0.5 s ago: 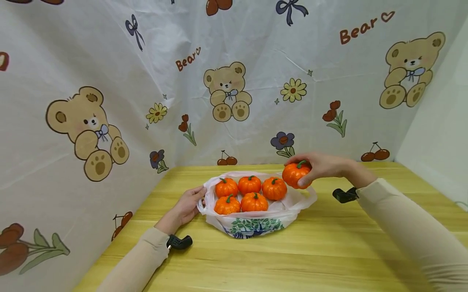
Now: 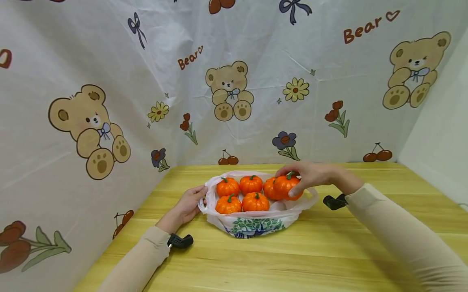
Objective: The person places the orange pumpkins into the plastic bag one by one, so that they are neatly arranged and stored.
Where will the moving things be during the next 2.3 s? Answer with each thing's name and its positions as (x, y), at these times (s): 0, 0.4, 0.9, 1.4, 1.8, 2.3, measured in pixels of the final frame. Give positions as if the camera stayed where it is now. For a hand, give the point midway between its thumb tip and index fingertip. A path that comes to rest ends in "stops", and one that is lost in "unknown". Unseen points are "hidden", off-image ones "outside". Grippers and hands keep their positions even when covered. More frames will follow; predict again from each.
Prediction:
small orange pumpkin: (287, 187) (286, 196) (285, 199) (283, 202) (282, 201) hidden
right hand: (286, 188) (284, 196) (284, 200) stops

